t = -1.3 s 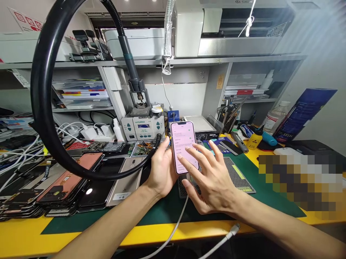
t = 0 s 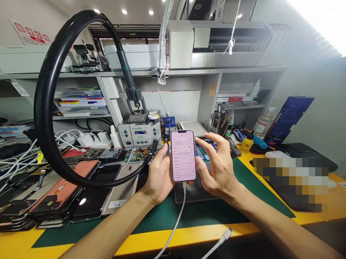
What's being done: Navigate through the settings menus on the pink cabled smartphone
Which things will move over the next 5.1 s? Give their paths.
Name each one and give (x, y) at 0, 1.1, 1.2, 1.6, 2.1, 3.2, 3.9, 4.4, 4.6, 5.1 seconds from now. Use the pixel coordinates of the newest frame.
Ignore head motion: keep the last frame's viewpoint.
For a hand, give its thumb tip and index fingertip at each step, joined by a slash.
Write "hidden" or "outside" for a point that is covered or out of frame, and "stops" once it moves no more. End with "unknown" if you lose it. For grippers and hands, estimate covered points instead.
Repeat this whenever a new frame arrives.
left hand: (168, 145)/(190, 145) (168, 144)/(190, 144) (167, 144)/(191, 145) (167, 144)/(192, 148) (177, 149)/(194, 151) stops
right hand: (198, 159)/(196, 140) (200, 154)/(195, 147) (200, 154)/(195, 147) (194, 159)/(179, 155) (191, 159)/(180, 153) (190, 152)/(184, 156) (192, 149)/(186, 158) (193, 147)/(184, 157) (195, 145)/(183, 154) (190, 154)/(184, 156)

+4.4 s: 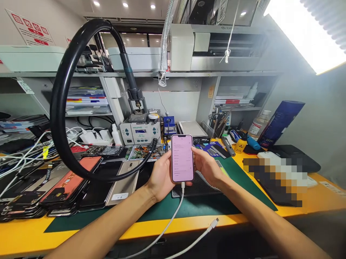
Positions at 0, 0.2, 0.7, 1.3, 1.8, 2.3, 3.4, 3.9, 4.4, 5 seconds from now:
right hand: (190, 147)/(181, 155) (192, 145)/(180, 153) (187, 153)/(182, 155) (189, 150)/(183, 155) (194, 145)/(181, 152) (191, 167)/(179, 152) (191, 172)/(179, 152) stops

